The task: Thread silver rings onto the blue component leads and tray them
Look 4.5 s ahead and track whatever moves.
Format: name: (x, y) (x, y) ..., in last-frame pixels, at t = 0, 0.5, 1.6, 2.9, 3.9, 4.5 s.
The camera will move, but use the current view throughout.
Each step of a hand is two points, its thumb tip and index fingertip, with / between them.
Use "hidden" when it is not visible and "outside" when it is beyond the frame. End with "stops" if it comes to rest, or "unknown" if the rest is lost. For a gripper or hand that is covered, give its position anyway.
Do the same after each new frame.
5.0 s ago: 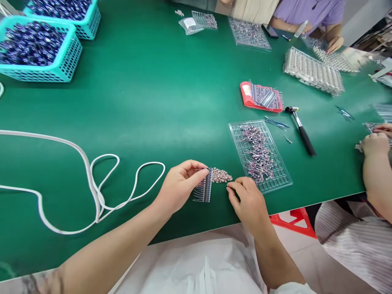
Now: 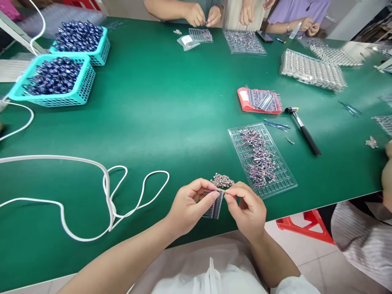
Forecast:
taped strip of blue components: (214, 205) (215, 203) (214, 205) (213, 217) (217, 205) (220, 213)
left hand: (218, 192)/(216, 193) (218, 193)/(217, 197) (219, 194)/(218, 199) (220, 202)/(219, 211) (222, 202)/(223, 193) (223, 204)/(222, 211)
right hand: (229, 196)/(226, 197) (228, 195)/(224, 195) (226, 196)/(225, 198) (223, 207)/(225, 204) (229, 197)/(228, 199) (231, 204)/(228, 207)

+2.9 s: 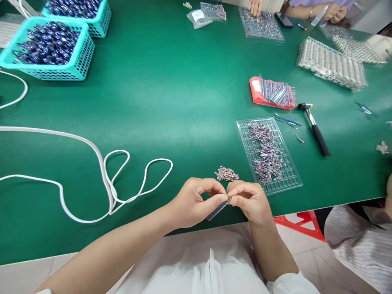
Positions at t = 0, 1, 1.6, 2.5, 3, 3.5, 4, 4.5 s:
taped strip of blue components: (217, 210) (222, 199) (225, 206) (213, 188) (211, 185) (211, 185) (212, 187) (226, 198)
left hand: (226, 196)/(224, 205) (228, 196)/(228, 187) (229, 198)/(227, 204) (221, 176)/(216, 178) (219, 172)/(214, 175) (219, 172)/(215, 174) (219, 175)/(216, 177) (226, 193)/(225, 195)
right hand: (228, 201)/(230, 198) (235, 192)/(233, 193) (236, 198)/(233, 201) (272, 168)/(269, 161) (232, 184)/(226, 182) (231, 184)/(226, 182) (233, 183)/(229, 185) (238, 186)/(236, 185)

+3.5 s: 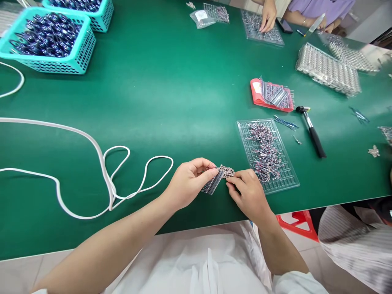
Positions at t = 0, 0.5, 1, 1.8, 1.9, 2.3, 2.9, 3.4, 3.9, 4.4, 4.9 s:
taped strip of blue components: (212, 182) (213, 184) (227, 195) (227, 193) (226, 194) (223, 194) (225, 192) (226, 192) (226, 192) (225, 194) (222, 201)
small silver ring: hidden (229, 180) (235, 182) (234, 183) (233, 183) (236, 186) (235, 186) (234, 185) (233, 185) (231, 187) hidden
left hand: (220, 170)/(216, 172) (220, 173)/(217, 175) (227, 191)/(226, 192) (227, 188)/(226, 190) (227, 188)/(226, 190) (228, 187)/(225, 188) (228, 187)/(224, 188) (229, 187)/(224, 188) (229, 187)/(224, 188) (226, 188)/(225, 190) (227, 193)/(226, 199)
right hand: (230, 182)/(225, 181) (233, 182)/(229, 184) (238, 184)/(236, 183) (238, 185)/(235, 184) (237, 186)/(235, 185) (238, 190)/(238, 189) (237, 189)/(235, 188) (236, 188)/(234, 187) (236, 187)/(233, 187) (233, 191)/(233, 189) (232, 198)/(231, 193)

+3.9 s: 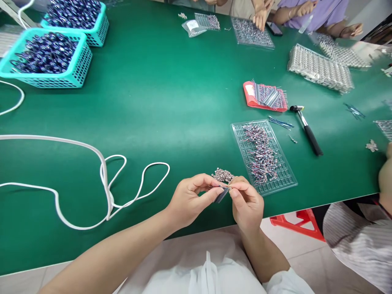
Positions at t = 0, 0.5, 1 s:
taped strip of blue components: (221, 195) (220, 198) (218, 205)
left hand: (223, 190)/(219, 191) (221, 191)/(220, 194) (223, 196)/(222, 202)
right hand: (232, 190)/(229, 190) (229, 194)/(229, 192) (228, 201)/(227, 196)

